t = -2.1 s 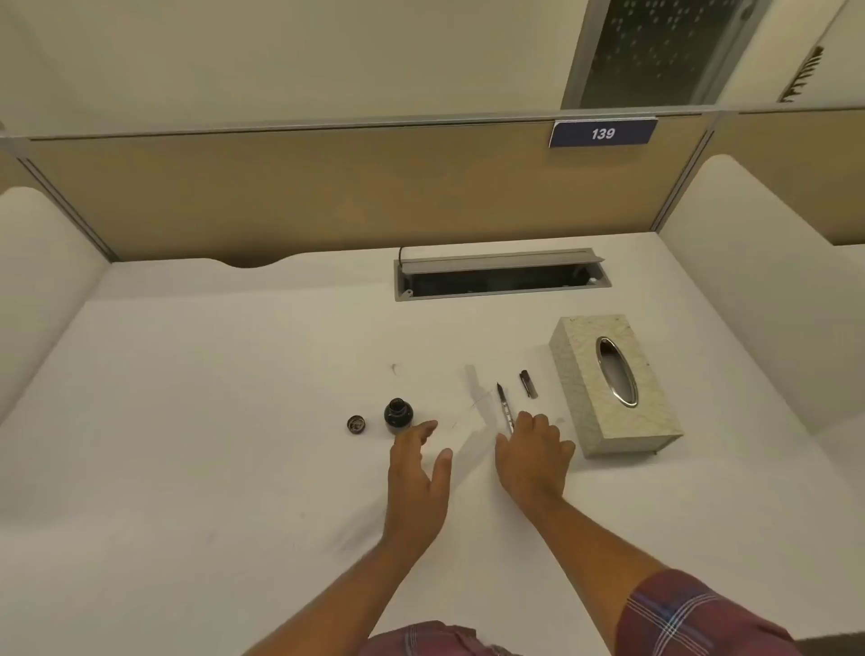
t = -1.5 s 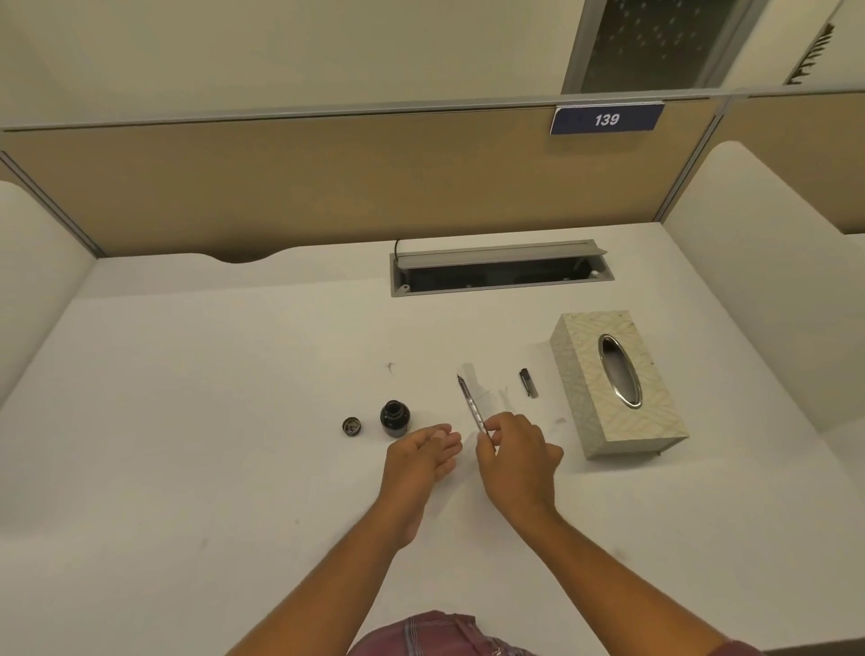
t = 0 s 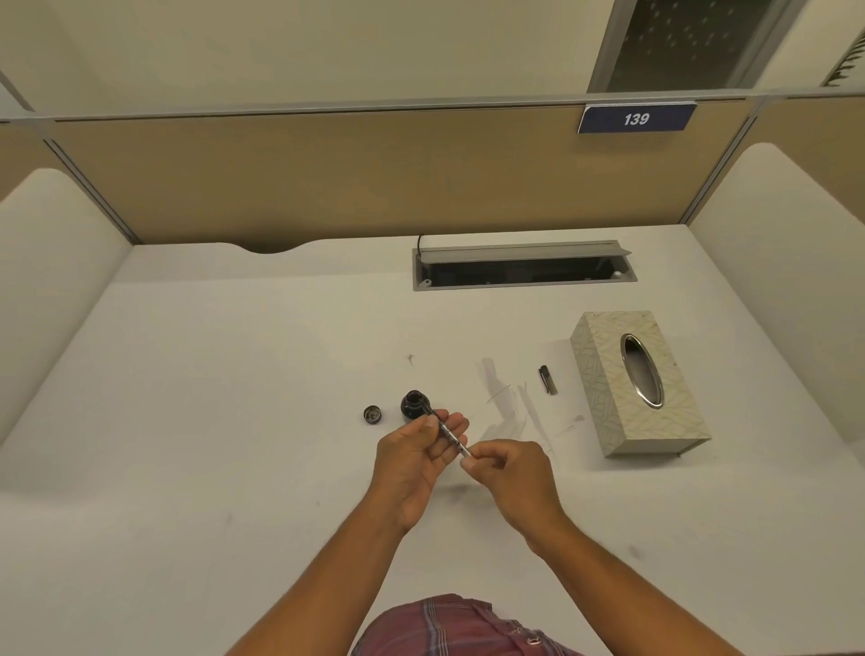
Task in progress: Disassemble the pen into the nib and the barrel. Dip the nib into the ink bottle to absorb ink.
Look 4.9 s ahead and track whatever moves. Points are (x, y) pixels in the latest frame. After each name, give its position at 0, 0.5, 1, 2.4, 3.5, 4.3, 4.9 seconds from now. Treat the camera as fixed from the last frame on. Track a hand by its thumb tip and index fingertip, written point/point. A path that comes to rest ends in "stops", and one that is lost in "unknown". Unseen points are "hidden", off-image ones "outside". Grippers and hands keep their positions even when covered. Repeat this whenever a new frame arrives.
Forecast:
silver pen barrel: (457, 444) (454, 441) (455, 443) (455, 443) (520, 419) (519, 430) (519, 430)
left hand: (434, 421)/(449, 417) (431, 416)/(447, 411) (429, 416)/(447, 412) (430, 418)/(448, 414) (419, 419)/(435, 414) (426, 422)/(441, 418) (404, 412)/(420, 425)
right hand: (464, 457)/(462, 458) (459, 453)/(465, 460) (463, 450)/(461, 458) (465, 456)/(463, 459) (525, 437)/(525, 440) (457, 459)/(463, 441) (460, 402)/(458, 395)

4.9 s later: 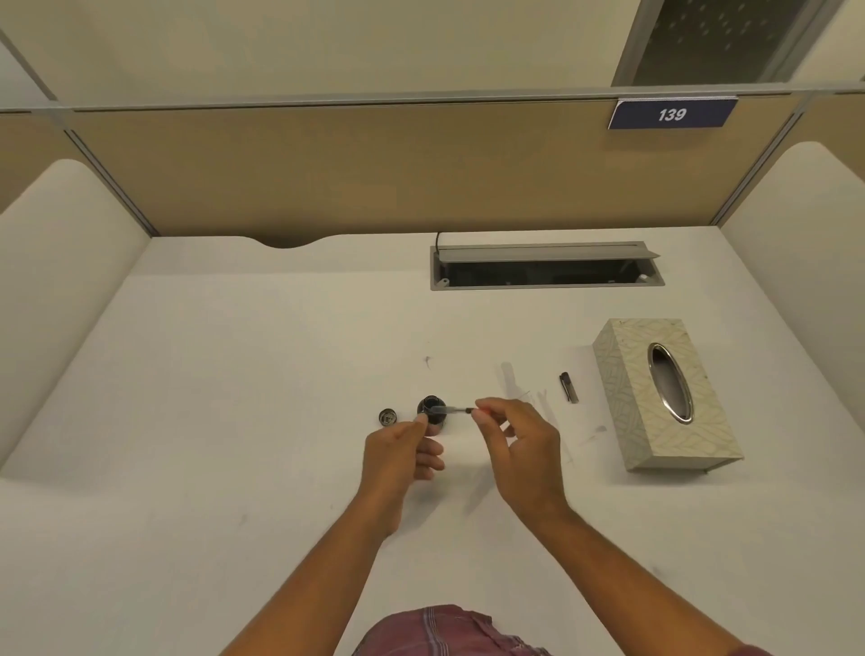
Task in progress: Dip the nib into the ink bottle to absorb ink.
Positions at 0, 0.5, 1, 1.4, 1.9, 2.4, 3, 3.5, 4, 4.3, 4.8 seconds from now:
black pen nib section with red converter: (447, 410) (437, 396) stops
left hand: (421, 420)/(438, 433) (403, 397)/(420, 382) (426, 398)/(439, 385) stops
right hand: (481, 413)/(479, 406) (447, 384)/(446, 389) (432, 366)/(428, 368) (435, 371)/(435, 375) (434, 373)/(434, 373) (432, 373)/(435, 374) (425, 369)/(438, 371) (428, 373)/(438, 375) (427, 373)/(438, 375) (430, 378)/(428, 370) (430, 381)/(427, 373)

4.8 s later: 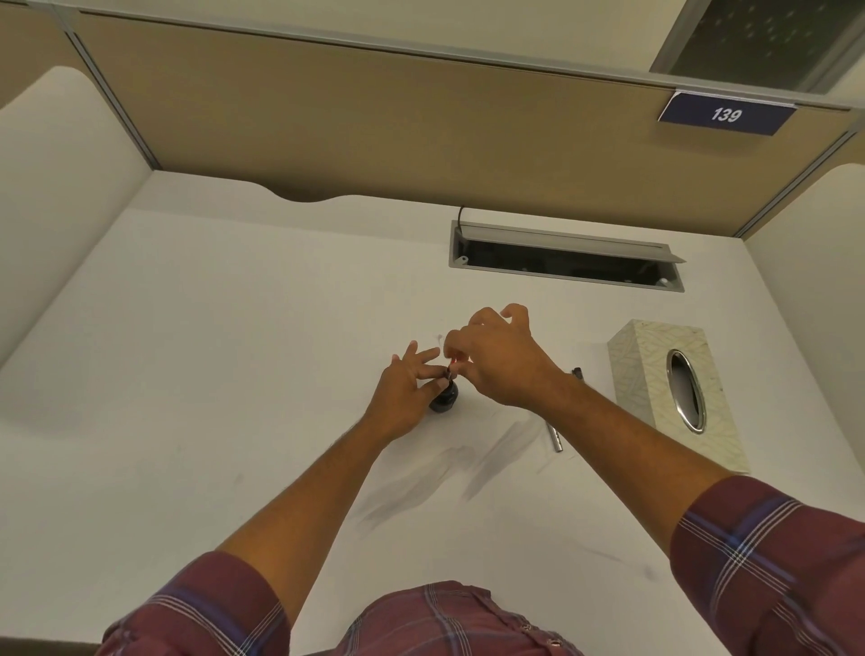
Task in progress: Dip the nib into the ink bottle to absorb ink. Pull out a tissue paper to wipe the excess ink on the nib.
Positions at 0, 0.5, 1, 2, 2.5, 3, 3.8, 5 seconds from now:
black pen nib section with red converter: (449, 373) (449, 374) (450, 376) (460, 382) (475, 404) (492, 419) (637, 406) (747, 394)
left hand: (441, 378)/(451, 370) (440, 379)/(451, 370) (439, 379)/(451, 372) (403, 378)/(410, 374) (462, 418)/(476, 415) (487, 426)/(504, 426) (596, 411)/(615, 411) (680, 398)/(676, 396)
right hand: (450, 362)/(447, 352) (452, 364)/(449, 355) (451, 365)/(449, 356) (481, 366)/(474, 370) (503, 420)/(499, 419) (521, 454)/(522, 450) (647, 458)/(634, 449) (744, 434)/(731, 424)

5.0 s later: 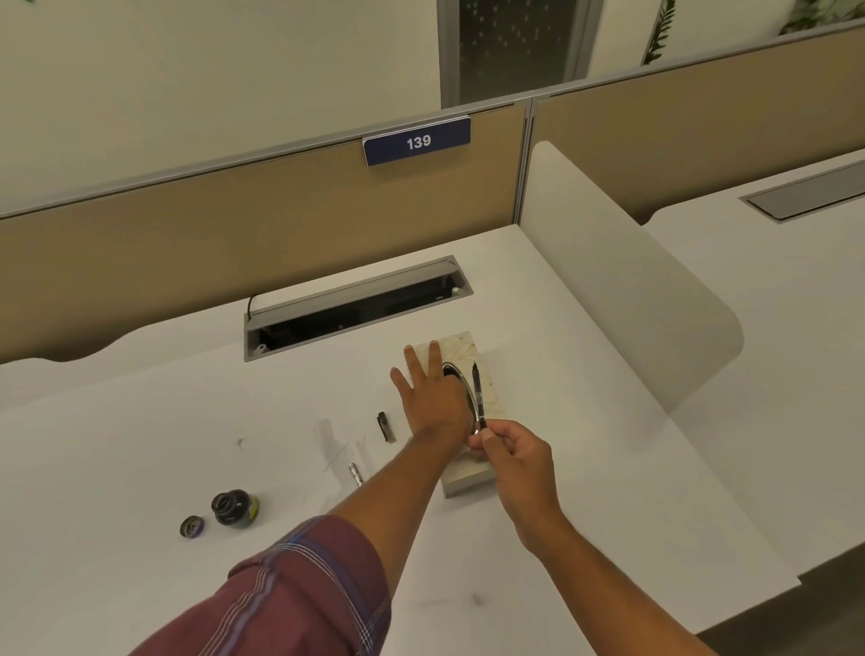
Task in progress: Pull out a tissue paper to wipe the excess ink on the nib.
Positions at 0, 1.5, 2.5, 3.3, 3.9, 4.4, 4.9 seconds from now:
black pen nib section with red converter: (478, 392) (284, 467) (241, 484) (212, 499) (202, 503) (203, 522) (234, 461)
white tissue paper: hidden (277, 449) (227, 465) (224, 456) (228, 462) (232, 453) (222, 458)
left hand: (461, 408)/(459, 406) (237, 457)/(264, 435) (193, 485)/(202, 453) (188, 484)/(195, 453) (189, 501)/(210, 457) (191, 482)/(208, 454) (190, 488)/(203, 459)
right hand: (487, 431)/(475, 426) (317, 506)/(302, 517) (273, 526)/(270, 526) (261, 524)/(259, 568) (234, 526)/(245, 548) (244, 549)/(248, 579) (280, 489)/(260, 536)

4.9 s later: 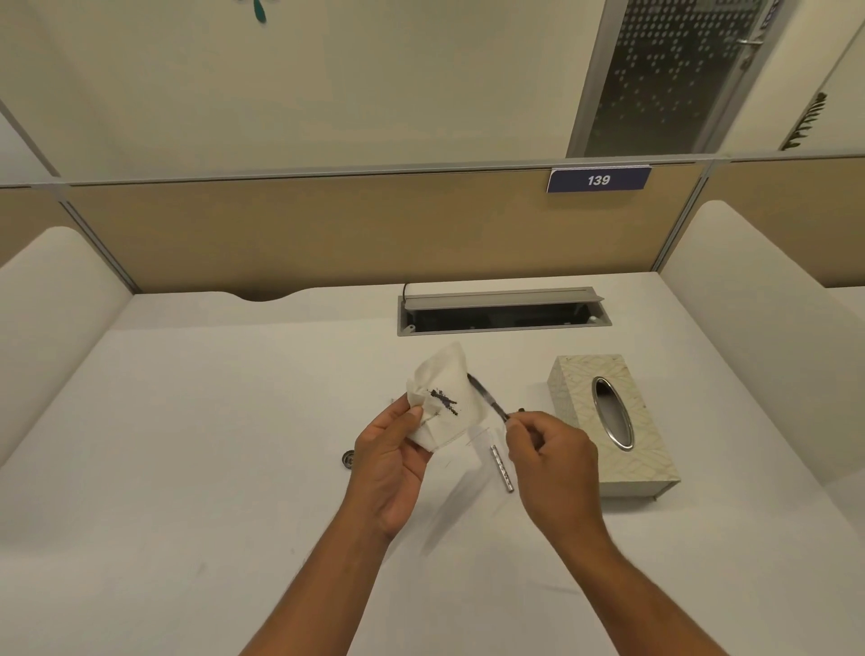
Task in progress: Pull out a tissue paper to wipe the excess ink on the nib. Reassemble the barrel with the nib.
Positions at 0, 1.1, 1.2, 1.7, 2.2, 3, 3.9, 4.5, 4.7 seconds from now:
black pen nib section with red converter: (485, 395) (448, 432) (445, 433) (450, 453) (440, 429) (448, 454) (463, 442) (454, 441) (449, 440)
white tissue paper: (445, 396) (441, 415) (439, 415) (423, 420) (432, 418) (434, 428) (446, 464) (456, 461) (455, 462)
left hand: (420, 413)/(426, 393) (414, 407)/(433, 401) (416, 404)/(433, 401) (413, 419)/(410, 405) (401, 417)/(415, 401) (424, 428)/(439, 420) (438, 462)/(445, 443) (449, 441)/(465, 442) (445, 443)/(460, 445)
right hand: (513, 428)/(509, 458) (461, 471)/(468, 489) (455, 501)/(466, 495) (476, 484)/(471, 500) (461, 465)/(459, 477) (462, 495)/(466, 481) (492, 478)/(484, 472) (469, 475)/(473, 462) (483, 456)/(480, 467)

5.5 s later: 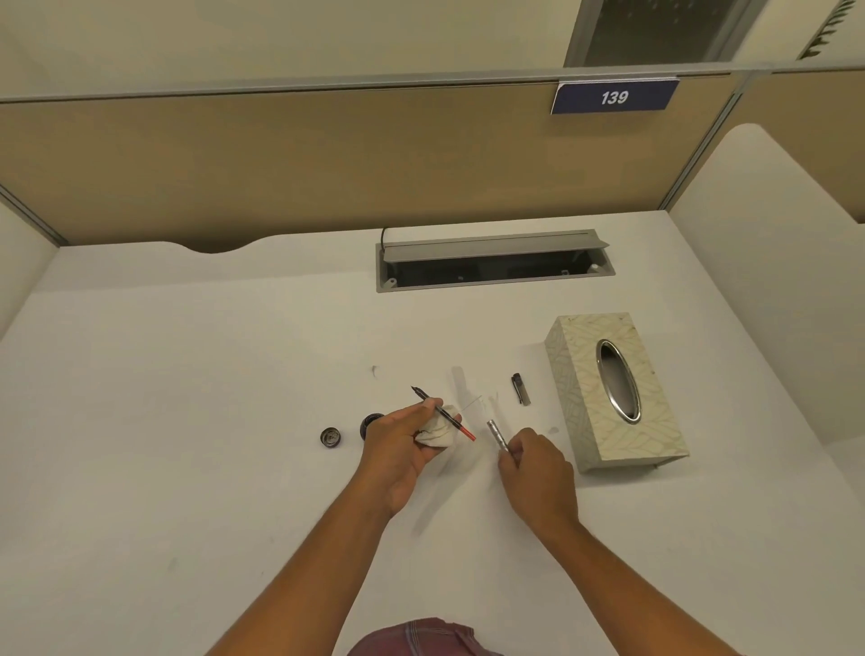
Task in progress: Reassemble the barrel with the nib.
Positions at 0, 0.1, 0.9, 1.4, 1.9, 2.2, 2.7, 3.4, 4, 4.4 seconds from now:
silver pen barrel: (499, 437) (497, 438) (481, 450) (469, 438) (470, 439) (480, 448) (469, 440) stops
white tissue paper: (437, 427) (434, 425) (432, 430) (446, 445) stops
left hand: (433, 408)/(441, 417) (430, 405)/(440, 414) (432, 407)/(444, 419) (445, 420)/(463, 429) (454, 424)/(467, 433) (452, 424)/(468, 432) (454, 425)/(468, 429) (452, 422)/(467, 431) (449, 421)/(466, 428) (448, 422)/(462, 424)
right hand: (504, 452)/(510, 459) (502, 454)/(508, 461) (490, 461)/(494, 463) (487, 455)/(484, 461) (485, 450)/(483, 461) (480, 456)/(487, 465) (476, 452)/(482, 461) (486, 452)/(482, 463) (480, 454)/(481, 455) (479, 455)/(478, 457)

